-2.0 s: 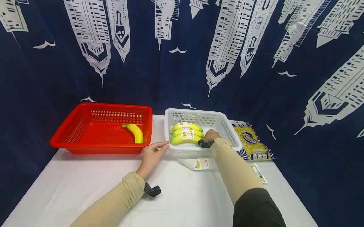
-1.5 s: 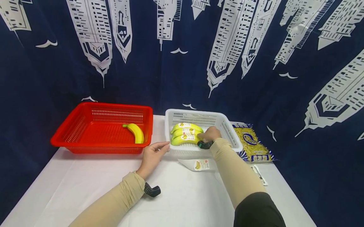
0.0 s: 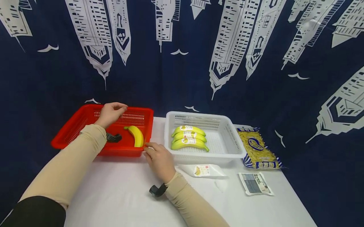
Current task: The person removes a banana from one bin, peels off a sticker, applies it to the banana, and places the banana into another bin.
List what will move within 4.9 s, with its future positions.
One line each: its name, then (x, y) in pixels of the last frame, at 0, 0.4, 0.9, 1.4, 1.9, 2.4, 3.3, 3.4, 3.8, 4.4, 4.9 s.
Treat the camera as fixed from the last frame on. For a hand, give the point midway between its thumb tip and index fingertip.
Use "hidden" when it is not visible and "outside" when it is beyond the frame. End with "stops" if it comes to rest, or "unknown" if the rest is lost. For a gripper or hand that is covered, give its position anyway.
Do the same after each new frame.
yellow banana: (137, 134) (137, 134) (137, 134) (135, 135) (131, 136) (129, 136) (126, 132) (124, 132) (118, 130) (115, 127) (126, 128)
left hand: (130, 108) (132, 119) (132, 128) (131, 132) (123, 136) (118, 135) (113, 128) (111, 127) (106, 124) (100, 123) (109, 130)
right hand: (148, 150) (147, 150) (147, 150) (148, 150) (147, 150) (148, 150) (147, 151) (147, 150) (147, 150) (146, 150) (156, 144)

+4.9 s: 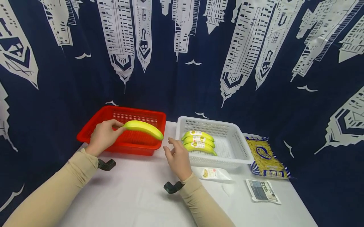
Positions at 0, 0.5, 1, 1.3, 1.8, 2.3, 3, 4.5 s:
yellow banana: (143, 127) (170, 147) (167, 163) (168, 171) (167, 178) stops
white printed banana sticker: (210, 173) (210, 173) (210, 173) (210, 173) (210, 173) (210, 173) (202, 172) hidden
white sticker backing strip: (211, 174) (211, 174) (211, 174) (211, 174) (211, 174) (211, 174) (200, 171) (178, 170)
left hand: (129, 128) (152, 152) (157, 161) (157, 169) (159, 180) (162, 177) (160, 171) (173, 181)
right hand: (170, 143) (193, 158) (192, 172) (193, 178) (190, 187) (219, 166) (210, 171) (178, 177)

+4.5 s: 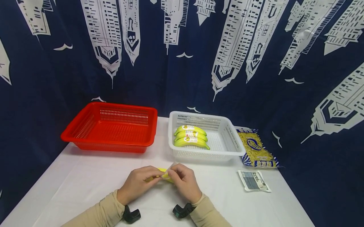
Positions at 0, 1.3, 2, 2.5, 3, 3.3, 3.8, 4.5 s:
white sticker backing strip: (172, 166) (180, 167) (198, 172) stops
left hand: (167, 177) (160, 175) stops
right hand: (172, 173) (197, 162) (218, 155) (203, 159) (170, 172) (171, 170) (170, 173) (169, 173)

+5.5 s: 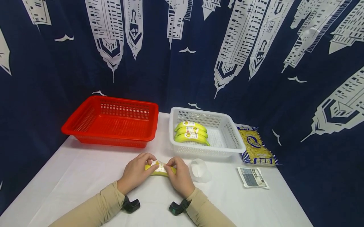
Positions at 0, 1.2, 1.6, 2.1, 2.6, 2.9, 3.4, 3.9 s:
yellow banana: (161, 170) (161, 170) (161, 170) (161, 170) (161, 170) (161, 171) (172, 171) (196, 160)
white printed banana sticker: (161, 167) (161, 166) (160, 168) (161, 167) (161, 168) (161, 169) (173, 169) (197, 159)
left hand: (160, 164) (164, 166) (163, 166) (162, 165) (159, 165) (157, 160) (172, 143) (177, 140)
right hand: (170, 166) (165, 169) (166, 167) (168, 168) (172, 172) (175, 173) (188, 173) (213, 163)

